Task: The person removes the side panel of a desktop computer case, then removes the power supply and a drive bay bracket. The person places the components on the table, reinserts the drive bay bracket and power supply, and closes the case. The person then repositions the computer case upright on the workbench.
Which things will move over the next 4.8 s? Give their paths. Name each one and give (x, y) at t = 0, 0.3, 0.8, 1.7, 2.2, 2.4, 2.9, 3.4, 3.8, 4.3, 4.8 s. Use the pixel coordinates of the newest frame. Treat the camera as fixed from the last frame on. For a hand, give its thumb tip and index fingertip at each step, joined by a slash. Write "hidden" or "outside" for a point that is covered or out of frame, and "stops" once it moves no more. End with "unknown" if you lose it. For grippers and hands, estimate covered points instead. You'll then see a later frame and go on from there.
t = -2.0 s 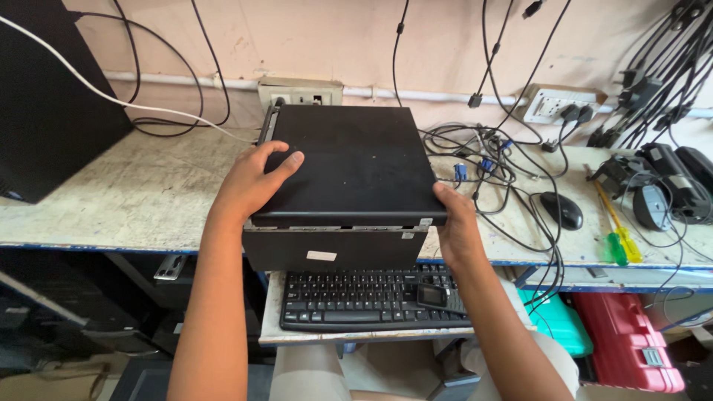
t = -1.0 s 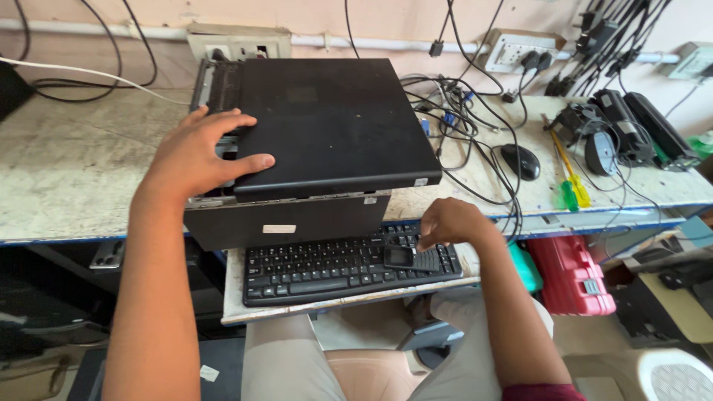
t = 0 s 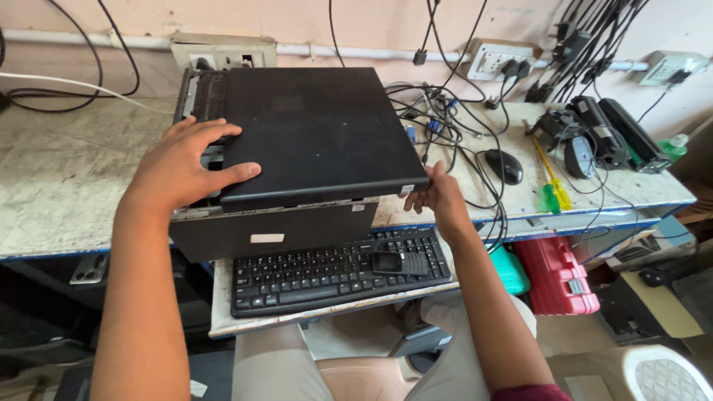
black computer side panel: (319, 134) (356, 110) (345, 143) (231, 62) outside outside (80, 135) (91, 157) (89, 170) (108, 183) (108, 183)
desktop computer case: (278, 217) (278, 217) (278, 217) (283, 190) (275, 156) (275, 156) (275, 156) (275, 156) (275, 156) (285, 160) (313, 168)
left hand: (256, 176)/(234, 132) (269, 163)/(244, 116) (267, 168)/(246, 125) (129, 123)/(156, 119) outside outside (86, 183)/(85, 175) (148, 184)/(150, 181) (166, 201)/(160, 198) (218, 142)/(199, 123) (233, 136)/(238, 124)
right hand: (436, 163)/(404, 182) (460, 140)/(418, 154) (414, 166)/(404, 141) (351, 190)/(359, 152) (338, 186)/(345, 166) (337, 184)/(344, 166) (340, 183)/(349, 166) (345, 187)/(354, 171) (347, 190)/(357, 180) (363, 183)/(368, 192) (439, 170)/(410, 195)

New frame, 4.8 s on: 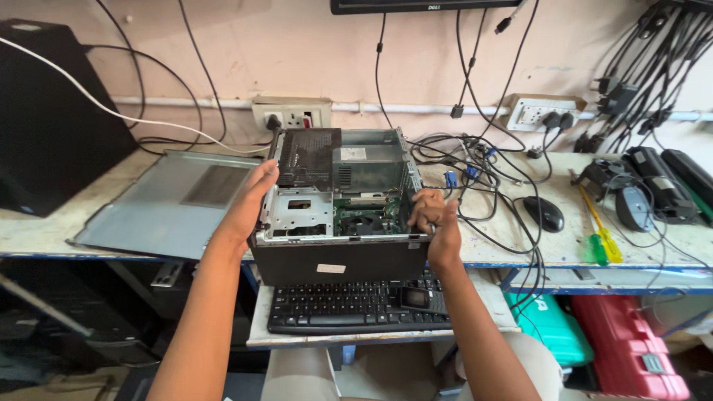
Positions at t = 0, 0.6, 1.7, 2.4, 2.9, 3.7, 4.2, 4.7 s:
desktop computer case: (338, 200) (341, 200) (352, 200) (356, 199) (361, 201) (358, 204) (361, 199) (364, 201)
left hand: (271, 171)/(279, 163) (279, 204)/(285, 221) (292, 233)/(274, 198) (291, 233)/(259, 219) (286, 186)/(272, 175) (292, 169)/(292, 156) (290, 222)/(269, 198) (286, 220)/(274, 211)
right hand: (459, 205)/(434, 231) (356, 232)/(370, 228) (359, 233)/(383, 243) stops

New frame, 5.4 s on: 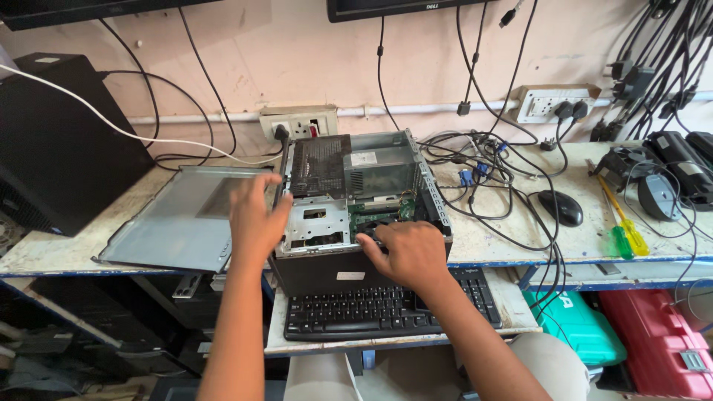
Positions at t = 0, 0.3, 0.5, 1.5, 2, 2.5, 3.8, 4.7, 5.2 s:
black ribbed front bezel: (282, 173) (274, 218) (275, 220) (277, 202) (277, 205) (277, 207) (278, 215) (262, 215) (262, 220)
left hand: (289, 200)/(276, 181) (295, 179)/(283, 147) (288, 182)/(288, 149) (298, 169)/(302, 142) (303, 144)/(300, 138) (303, 135)/(293, 131) (328, 159)/(314, 133) (260, 201)/(280, 203) (266, 213)/(265, 211)
right hand: (359, 238)/(385, 247) (360, 238)/(386, 247) (360, 239)/(386, 248) (359, 238)/(386, 247) (360, 237)/(387, 246) (361, 236)/(390, 247) (363, 235)/(387, 246) (360, 235)/(387, 245) (346, 259)/(393, 249)

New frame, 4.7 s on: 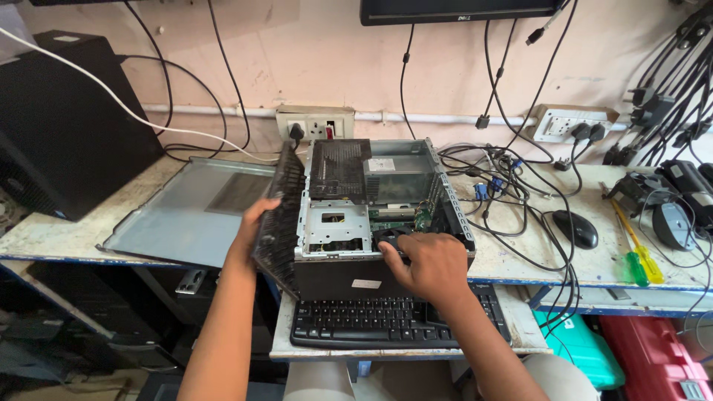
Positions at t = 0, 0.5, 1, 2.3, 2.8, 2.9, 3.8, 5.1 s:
desktop computer case: (379, 212) (380, 214) (393, 214) (386, 212) (385, 211) (386, 210) (389, 214) (391, 214)
black ribbed front bezel: (281, 217) (279, 221) (260, 229) (215, 223) stops
left hand: (275, 202)/(294, 205) (281, 215)/(279, 212) (247, 223)/(247, 213) (320, 252)/(317, 218) (313, 263)/(309, 230) (313, 262)/(311, 231) (366, 209)/(353, 203) (360, 208)/(359, 187)
right hand: (382, 246)/(407, 258) (366, 269)/(414, 262) (382, 257)/(421, 243) (377, 264)/(419, 259) (400, 242)/(415, 253) (400, 242)/(415, 253) (401, 242)/(417, 255) (401, 243)/(418, 258)

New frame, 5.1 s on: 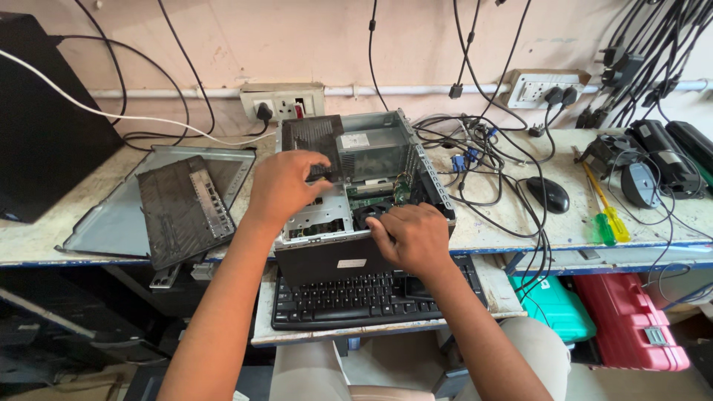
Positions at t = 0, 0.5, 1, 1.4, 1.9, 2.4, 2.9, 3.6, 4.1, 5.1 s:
perforated metal drive bay bracket: (313, 140) (313, 143) (302, 144) (296, 144) (292, 145) (291, 145) (297, 140) (286, 124) (295, 119) (291, 119)
left hand: (328, 187)/(326, 165) (321, 182)/(309, 153) (297, 155)/(289, 133) (286, 192)/(276, 145) (284, 189)/(275, 146) (283, 191)/(277, 150) (284, 194)/(277, 155) stops
right hand: (370, 221)/(389, 234) (369, 218)/(387, 232) (318, 189)/(313, 153) (321, 192)/(313, 162) (322, 175)/(334, 173) (313, 186)/(321, 173) (298, 186)/(302, 182) (315, 135)/(298, 123) (329, 126)/(317, 116) (331, 129)/(315, 115)

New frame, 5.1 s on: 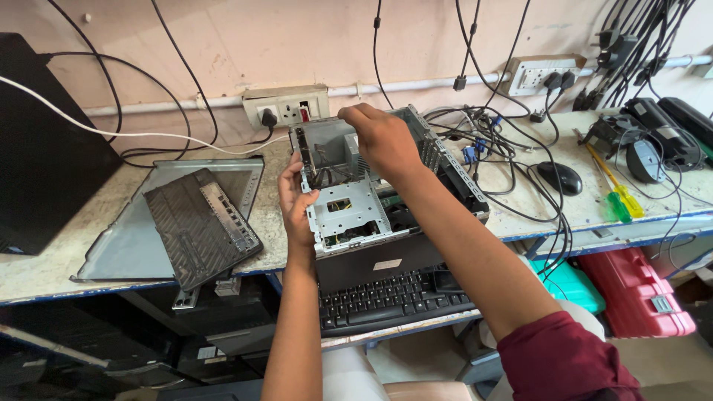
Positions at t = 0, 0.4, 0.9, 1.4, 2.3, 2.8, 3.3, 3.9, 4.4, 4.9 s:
perforated metal drive bay bracket: (323, 121) (324, 119) (326, 118) (338, 111) (323, 94) (323, 91) (278, 83) (191, 215) (210, 219) (210, 219)
left hand: (314, 195)/(302, 163) (315, 195)/(302, 163) (314, 196)/(302, 165) (313, 166)/(289, 138) (303, 108)/(298, 105) (304, 105)/(301, 112) (246, 74)/(245, 90) (173, 219)/(170, 235) (222, 166)/(213, 165) (301, 149)/(328, 138)
right hand: (360, 128)/(344, 116) (356, 118)/(348, 109) (357, 116)/(351, 107) (361, 110)/(369, 102) (385, 119)/(389, 115) (423, 174)/(418, 138) (426, 178)/(421, 151) (424, 178)/(422, 158) (422, 173)/(421, 157) (405, 152)/(408, 148)

